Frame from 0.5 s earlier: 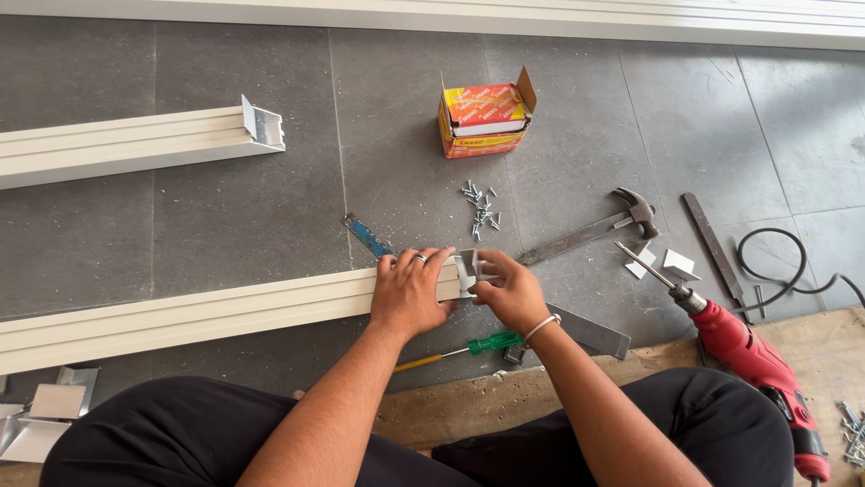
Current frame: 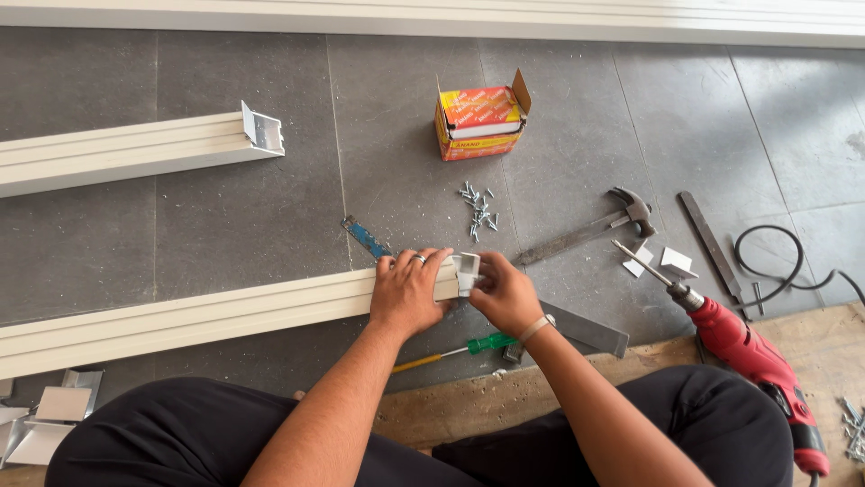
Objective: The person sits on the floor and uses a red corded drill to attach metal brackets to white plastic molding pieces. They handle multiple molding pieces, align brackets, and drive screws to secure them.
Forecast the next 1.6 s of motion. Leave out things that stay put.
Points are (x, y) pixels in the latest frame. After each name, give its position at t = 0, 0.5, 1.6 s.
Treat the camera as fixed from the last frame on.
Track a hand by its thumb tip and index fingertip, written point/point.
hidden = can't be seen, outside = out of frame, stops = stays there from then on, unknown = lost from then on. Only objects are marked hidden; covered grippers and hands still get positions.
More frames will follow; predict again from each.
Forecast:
right hand: (471, 297)/(473, 261) (480, 263)/(479, 248) (480, 279)/(485, 276)

